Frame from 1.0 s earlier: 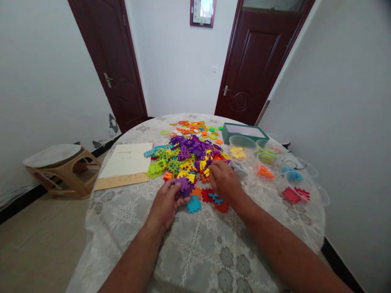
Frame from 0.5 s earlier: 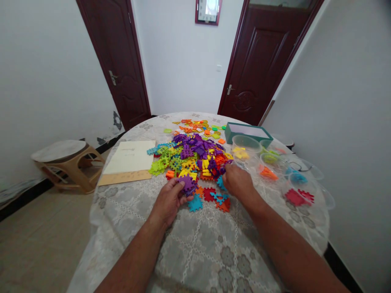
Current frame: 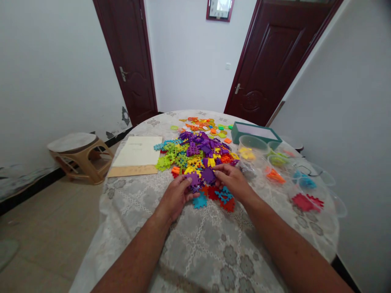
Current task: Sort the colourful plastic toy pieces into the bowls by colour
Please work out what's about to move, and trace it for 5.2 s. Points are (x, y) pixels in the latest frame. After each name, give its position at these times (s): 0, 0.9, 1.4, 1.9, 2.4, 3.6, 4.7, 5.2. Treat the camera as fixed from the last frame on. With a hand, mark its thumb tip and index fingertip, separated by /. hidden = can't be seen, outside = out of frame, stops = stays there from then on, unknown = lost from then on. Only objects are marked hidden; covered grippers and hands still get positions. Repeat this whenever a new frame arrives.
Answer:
bunch of purple toy pieces: (192, 181) (188, 180) (188, 180) (188, 180) (187, 180) (195, 181) (199, 184) (202, 184)
left hand: (193, 179)/(195, 177) (192, 183)/(191, 175) (192, 187)/(191, 175) (192, 187)/(191, 175) (190, 186)/(191, 176) (198, 190)/(199, 178) (202, 189)/(197, 172) (201, 186)/(197, 172)
right hand: (215, 173)/(212, 171) (214, 178)/(216, 178) (207, 181)/(211, 179) (207, 180)/(209, 178) (207, 180)/(209, 180) (205, 174)/(203, 181) (201, 188)/(197, 177) (203, 184)/(200, 178)

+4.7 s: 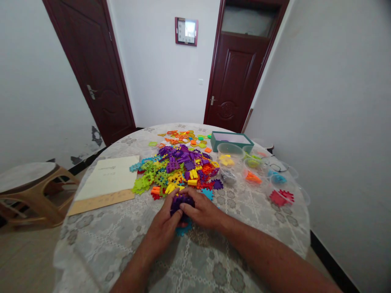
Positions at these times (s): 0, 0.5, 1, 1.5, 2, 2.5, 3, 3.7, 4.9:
bunch of purple toy pieces: (181, 203) (184, 202) (217, 153) (223, 138) hidden hidden hidden hidden hidden
purple square piece: (217, 184) (217, 184) (217, 184) (217, 184) (217, 184) (217, 184) (216, 183) (213, 184) (166, 197)
blue square piece: (183, 229) (183, 229) (183, 229) (183, 229) (187, 217) (185, 203) (179, 205) (179, 204) (176, 214)
blue square piece: (207, 194) (207, 194) (207, 194) (207, 194) (207, 194) (197, 196) (191, 207) stops
left hand: (184, 208)/(178, 190) (183, 205)/(178, 190) (185, 223)/(185, 218) (183, 235)/(183, 229) (182, 231)/(185, 227) (184, 216)/(189, 207) (182, 214)/(185, 205) (182, 217)/(187, 209) (170, 197)/(167, 197)
right hand: (183, 206)/(178, 196) (184, 202)/(181, 196) (214, 151)/(216, 152) (227, 130)/(226, 130) (214, 176)/(210, 175) (205, 203)/(200, 191) (221, 193)/(216, 186) (218, 185)/(215, 178) (190, 218)/(189, 204)

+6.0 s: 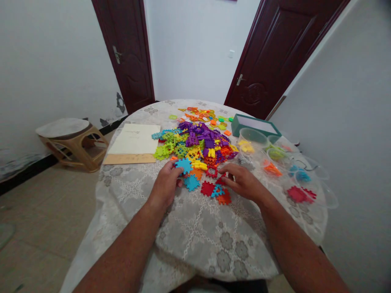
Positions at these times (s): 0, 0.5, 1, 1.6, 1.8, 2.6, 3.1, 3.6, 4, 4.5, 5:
purple square piece: hidden hidden hidden hidden (207, 174) (210, 172) (212, 171) (247, 124) hidden hidden hidden
blue square piece: (184, 166) (182, 166) (188, 172) (194, 173) (196, 176) (205, 177) (199, 178) (196, 174) (197, 175) (207, 185) (317, 153)
blue triangle piece: (218, 191) (218, 186) (210, 173) hidden hidden hidden hidden hidden hidden hidden hidden
left hand: (185, 169)/(184, 161) (185, 170)/(183, 163) (192, 177)/(191, 163) (202, 180)/(198, 165) (204, 182)/(198, 163) (205, 186)/(207, 173) (201, 183)/(203, 177) (199, 176)/(195, 166) (199, 177)/(196, 167) (210, 186)/(206, 173) (189, 172)/(186, 165)
right hand: (223, 178)/(218, 175) (218, 189)/(214, 189) (213, 180)/(211, 177) (203, 187)/(199, 181) (211, 178)/(209, 170) (207, 182)/(207, 170) (214, 172)/(212, 172) (249, 126)/(247, 121) (244, 131)/(240, 128) (216, 185)/(212, 180) (325, 155)/(319, 150)

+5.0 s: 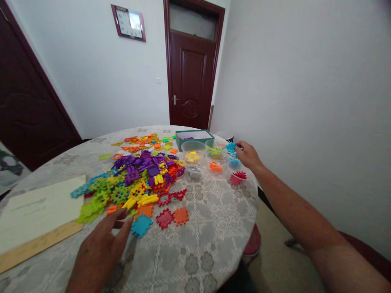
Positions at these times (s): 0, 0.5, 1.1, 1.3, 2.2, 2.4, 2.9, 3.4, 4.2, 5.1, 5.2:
blue square piece: (141, 225) (141, 225) (141, 225) (141, 232) (235, 150) (237, 149) hidden hidden hidden hidden hidden
blue square piece: (232, 148) (234, 161) hidden hidden hidden hidden hidden hidden hidden hidden hidden
orange square piece: (180, 216) (180, 216) (180, 216) (180, 216) (180, 216) (180, 216) (180, 216) (183, 221) (167, 216) stops
orange square piece: (145, 211) (145, 211) (145, 211) (145, 211) (145, 211) (145, 211) (145, 211) (145, 211) (147, 213) (161, 220) (161, 220)
left hand: (130, 221)/(127, 214) (134, 228)/(129, 220) (142, 242)/(138, 224) (143, 242)/(139, 231) (154, 233)/(157, 224) (155, 230)/(157, 222) (156, 234)/(160, 224) (158, 235)/(161, 226) (144, 224)/(147, 221) (158, 225)/(158, 224) (160, 227)/(161, 226)
right hand: (236, 148)/(232, 145) (244, 147)/(239, 144) (176, 221)/(168, 218) (166, 233)/(153, 227) (240, 151)/(236, 145) (242, 149)/(239, 145) (198, 205)/(193, 199) (184, 221)/(182, 220) (169, 213)/(169, 212) stops

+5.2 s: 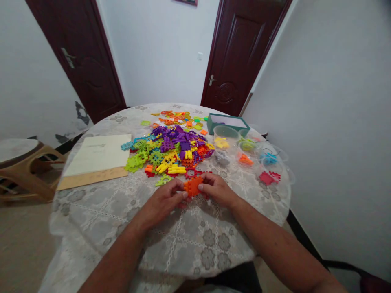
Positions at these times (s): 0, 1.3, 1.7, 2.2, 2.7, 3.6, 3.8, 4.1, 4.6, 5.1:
orange square piece: (194, 186) (245, 153) stops
red square piece: (190, 191) (190, 191) (191, 191) (185, 190) (181, 187) (180, 186) (178, 184) (183, 185) (211, 175) (275, 168)
red square frame piece: (191, 173) (191, 173) (191, 173) (190, 176) (200, 177) (191, 192) (192, 184) (193, 187) hidden hidden
red triangle piece: (205, 175) (205, 175) (205, 175) (197, 178) hidden hidden hidden hidden hidden hidden
left hand: (190, 194)/(189, 194) (184, 195)/(186, 190) (187, 198)/(190, 188) (182, 200)/(187, 181) (178, 195)/(185, 178) (184, 193)/(188, 183) (180, 190)/(183, 181) (182, 191)/(184, 180) (189, 191)/(188, 177) (184, 184)/(183, 179)
right hand: (198, 188)/(198, 185) (225, 172)/(221, 171) (207, 180)/(205, 175) (196, 184)/(191, 177) (200, 184)/(202, 183) (189, 202)/(186, 200) (192, 190)/(190, 189) (192, 189)/(193, 180) (209, 182)/(210, 177) (273, 170)/(273, 165)

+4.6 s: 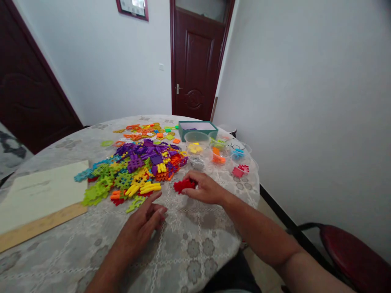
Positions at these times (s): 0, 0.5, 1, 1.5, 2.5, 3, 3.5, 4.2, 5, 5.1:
red square piece: (184, 186) (242, 162) (238, 172) stops
grey square piece: hidden (176, 186) (176, 186) (176, 188) (197, 156) hidden hidden hidden hidden hidden
yellow ridged toy piece: (150, 188) (150, 188) (150, 188) (150, 188) (150, 188) (150, 188) (146, 190) (146, 193) (148, 198) (148, 198)
left hand: (164, 209)/(162, 194) (157, 204)/(157, 198) (146, 202)/(149, 200) (138, 203)/(139, 199) (147, 203)/(149, 204) (122, 206)/(125, 203) (132, 213)/(135, 199) (135, 215)/(139, 204) (141, 202)/(140, 196) (141, 202)/(140, 196)
right hand: (182, 193)/(183, 188) (240, 164)/(240, 160) (198, 180)/(194, 176) (174, 189)/(176, 184) (199, 155)/(200, 155) (185, 168)/(184, 167) (159, 198)/(146, 192) (158, 195)/(154, 195) (153, 205)/(150, 202) (152, 207)/(149, 205)

